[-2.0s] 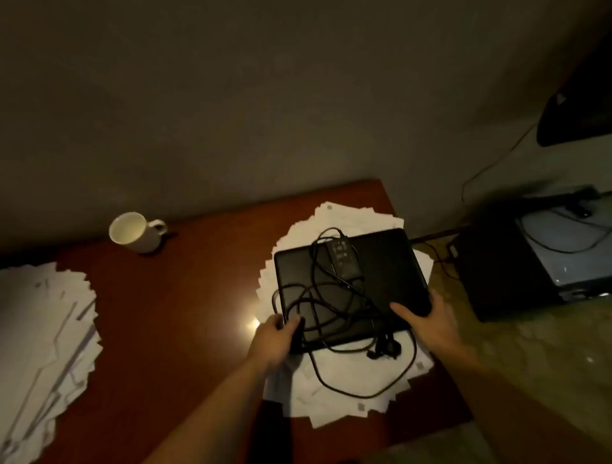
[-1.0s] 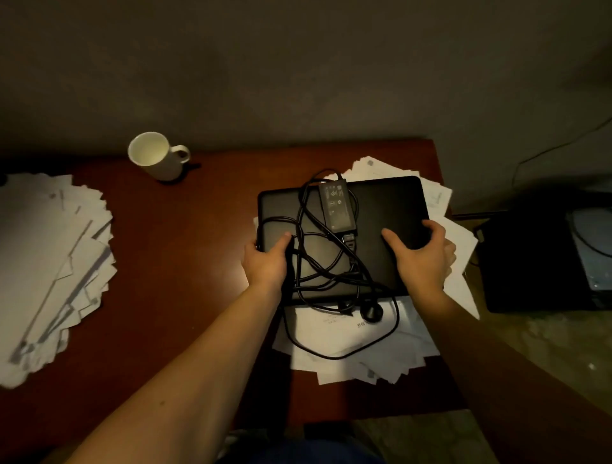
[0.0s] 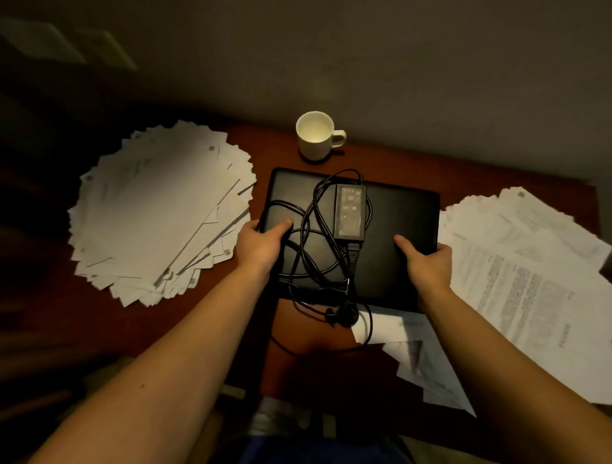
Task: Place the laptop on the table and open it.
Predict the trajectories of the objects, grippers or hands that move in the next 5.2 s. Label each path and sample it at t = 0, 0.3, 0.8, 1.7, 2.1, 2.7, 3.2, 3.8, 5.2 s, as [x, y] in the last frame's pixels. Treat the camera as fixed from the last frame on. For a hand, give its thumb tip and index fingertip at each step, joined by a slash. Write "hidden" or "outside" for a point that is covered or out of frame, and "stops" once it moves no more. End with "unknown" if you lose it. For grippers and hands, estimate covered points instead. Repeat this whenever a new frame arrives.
black laptop: [349, 239] [301, 239] [296, 241] [296, 238] [296, 238] [296, 238] [296, 238] [296, 238] [302, 253]
black power cord with adapter: [330, 243] [289, 244] [290, 250] [283, 251] [275, 246] [260, 224] [173, 156] [168, 188] [156, 171]
left hand: [293, 217]/[271, 222] [244, 225]/[233, 222] [238, 246]/[221, 226] [252, 294]/[257, 300] [213, 267]/[223, 269] [201, 217]/[209, 218] [59, 127]/[90, 133] [134, 201]/[134, 203] [306, 245]/[307, 217]
right hand: [399, 235]/[427, 240] [344, 243]/[368, 244] [335, 250]/[365, 233] [278, 238]/[310, 219] [275, 236]/[284, 240] [263, 217]/[258, 227] [176, 136]/[164, 145] [182, 186]/[195, 185] [337, 262]/[355, 230]

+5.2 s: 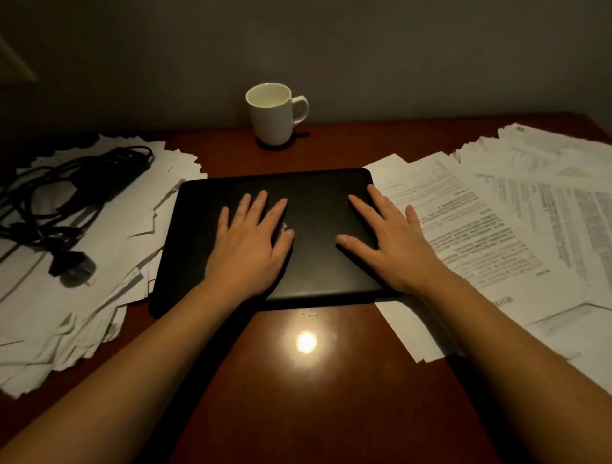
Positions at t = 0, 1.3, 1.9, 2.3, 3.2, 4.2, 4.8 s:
black laptop: [287, 239] [288, 245] [290, 245] [291, 244] [290, 242] [313, 218] [296, 195]
left hand: [290, 227]/[283, 194] [297, 303]/[285, 242] [289, 292]/[279, 240] [287, 287]/[276, 239] [278, 193]/[263, 183] [300, 209]/[321, 143] [296, 125]/[310, 40]
right hand: [340, 234]/[352, 191] [323, 298]/[323, 264] [323, 344]/[319, 320] [310, 385]/[293, 323] [305, 372]/[294, 316] [307, 265]/[314, 218] [297, 270]/[321, 224]

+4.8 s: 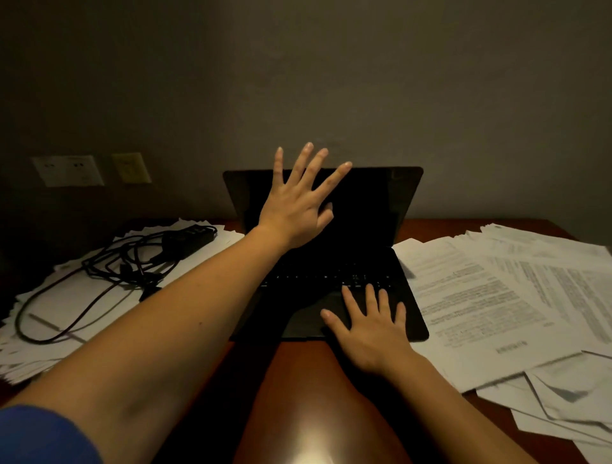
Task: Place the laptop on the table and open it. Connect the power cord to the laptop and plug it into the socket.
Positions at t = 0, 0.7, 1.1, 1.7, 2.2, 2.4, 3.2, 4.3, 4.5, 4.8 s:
black laptop: [327, 256] [326, 250] [323, 248] [324, 251] [324, 242] stops
left hand: [331, 206]/[343, 162] [334, 191]/[330, 150] [334, 170]/[324, 135] [330, 174]/[324, 144] [317, 207]/[311, 174] [265, 240]/[264, 211] [107, 288]/[102, 299] [80, 264]/[96, 271] [72, 275]/[87, 285] [87, 273]/[87, 277]
right hand: [328, 312]/[345, 281] [336, 278]/[341, 250] [326, 286]/[337, 251] [321, 285]/[337, 250] [308, 270]/[319, 239] [271, 256]/[282, 237] [128, 283]/[144, 285] [149, 284]/[150, 265] [148, 286]/[157, 272] [144, 267]/[144, 270]

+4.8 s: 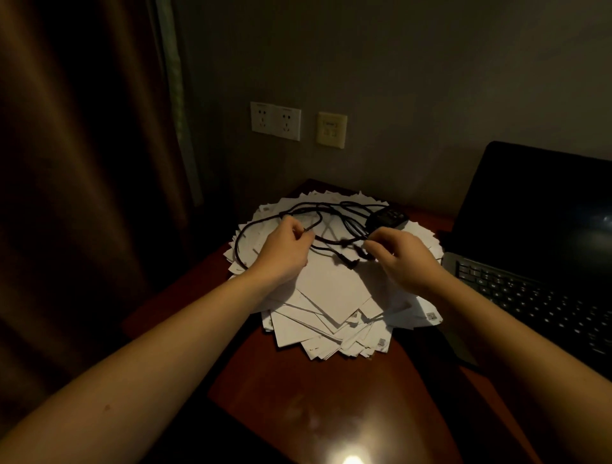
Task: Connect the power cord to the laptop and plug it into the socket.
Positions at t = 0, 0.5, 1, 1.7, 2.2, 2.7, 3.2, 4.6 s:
black power cord with adapter: [335, 228] [339, 231] [342, 230] [337, 228] [350, 231] [367, 241] [380, 237] [390, 250]
left hand: [310, 229]/[307, 232] [295, 234]/[292, 253] [286, 199]/[290, 202] [253, 185]/[264, 188] [287, 228]/[291, 230] [317, 232]/[314, 230] [337, 241]/[337, 229] [370, 248]/[354, 265]
right hand: [365, 242]/[362, 245] [386, 252]/[389, 254] [378, 248]/[393, 271] [380, 237]/[384, 250] [415, 215]/[409, 209] [441, 214]/[423, 229] [535, 194]/[567, 231] [491, 213]/[477, 216]

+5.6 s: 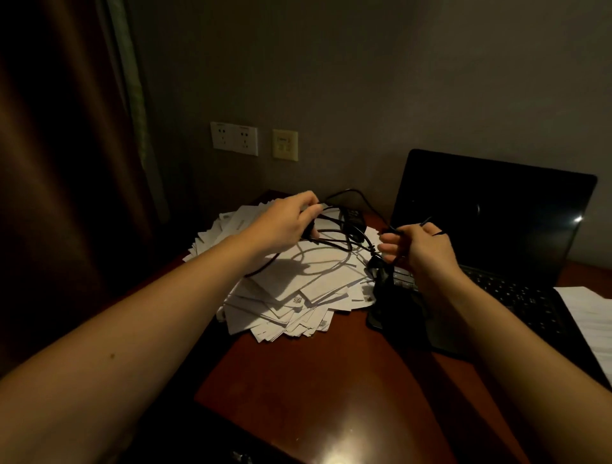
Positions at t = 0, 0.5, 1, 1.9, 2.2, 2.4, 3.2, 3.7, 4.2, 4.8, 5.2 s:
black power cord with adapter: [342, 235] [348, 242] [352, 247] [335, 256] [335, 253] [335, 251] [342, 245] [351, 243] [343, 238] [343, 237] [339, 236]
left hand: [321, 207]/[318, 217] [347, 202]/[349, 221] [344, 266]/[349, 243] [289, 264]/[286, 257] [286, 263]/[288, 246] [271, 265]/[278, 249] [290, 251]/[313, 243] [319, 244]/[319, 235] [307, 249]/[304, 256] [321, 264]/[322, 262] [320, 260]/[320, 260]
right hand: [407, 230]/[400, 229] [412, 192]/[403, 192] [422, 256]/[411, 260] [395, 260]/[390, 274] [391, 270]/[393, 283] [402, 268]/[401, 281] [393, 220]/[385, 221] [395, 236]/[386, 237] [404, 198]/[396, 194] [401, 198]/[400, 192] [405, 192]/[404, 190]

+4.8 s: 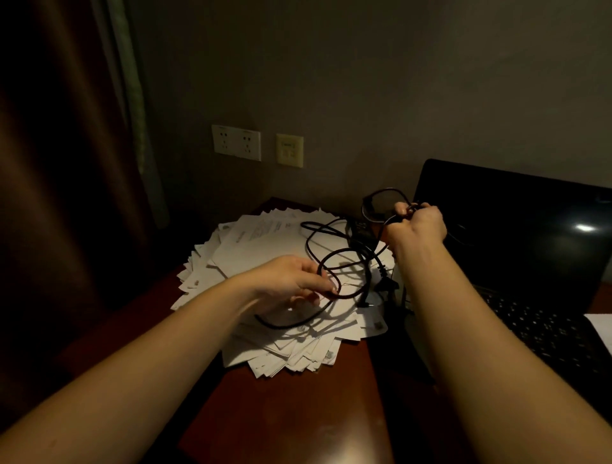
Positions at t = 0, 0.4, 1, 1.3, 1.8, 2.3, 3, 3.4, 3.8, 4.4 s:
black power cord with adapter: [352, 256] [348, 255] [360, 270] [363, 270] [361, 260] [360, 257] [319, 251] [336, 239] [344, 268] [363, 272]
left hand: [328, 287]/[329, 285] [326, 283]/[327, 283] [359, 239]/[369, 242] [371, 243]/[373, 219] [377, 253]/[380, 263] [347, 236]/[346, 257] [300, 191]/[289, 208] [331, 163]/[339, 187] [359, 194]/[369, 224] [243, 296]/[234, 302]
right hand: [416, 214]/[416, 208] [421, 208]/[421, 206] [370, 227]/[359, 239] [373, 222]/[348, 232] [377, 237]/[364, 237] [393, 228]/[397, 225] [403, 229]/[401, 249] [350, 269]/[354, 206] [354, 260]/[342, 235] [448, 209]/[436, 236]

